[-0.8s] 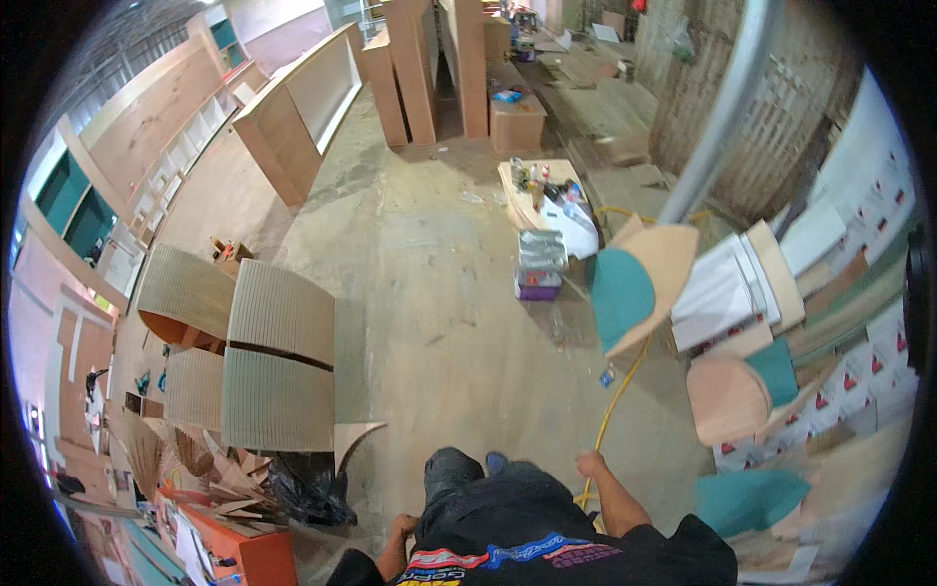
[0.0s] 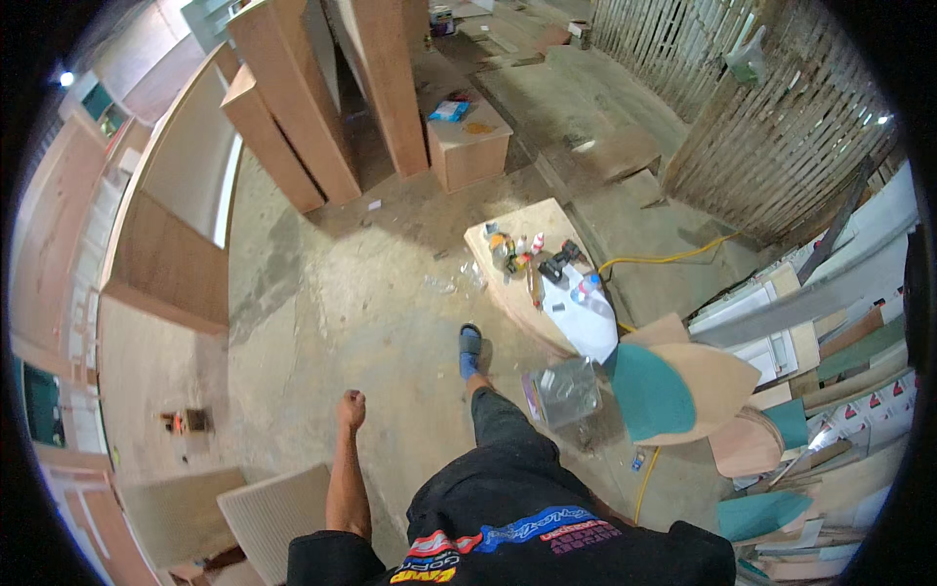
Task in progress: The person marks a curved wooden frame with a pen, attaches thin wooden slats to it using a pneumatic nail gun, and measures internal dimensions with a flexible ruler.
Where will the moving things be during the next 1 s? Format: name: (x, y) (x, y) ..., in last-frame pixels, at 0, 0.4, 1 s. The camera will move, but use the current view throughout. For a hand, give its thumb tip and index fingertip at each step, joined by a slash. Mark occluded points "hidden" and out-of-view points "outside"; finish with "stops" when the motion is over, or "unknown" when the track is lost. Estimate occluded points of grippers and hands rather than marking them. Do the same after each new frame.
left hand: (363, 396)/(361, 395) (391, 310)/(390, 318) (408, 132)/(405, 137)
right hand: (565, 480)/(564, 489) (526, 258)/(524, 259) (519, 234)/(513, 237)

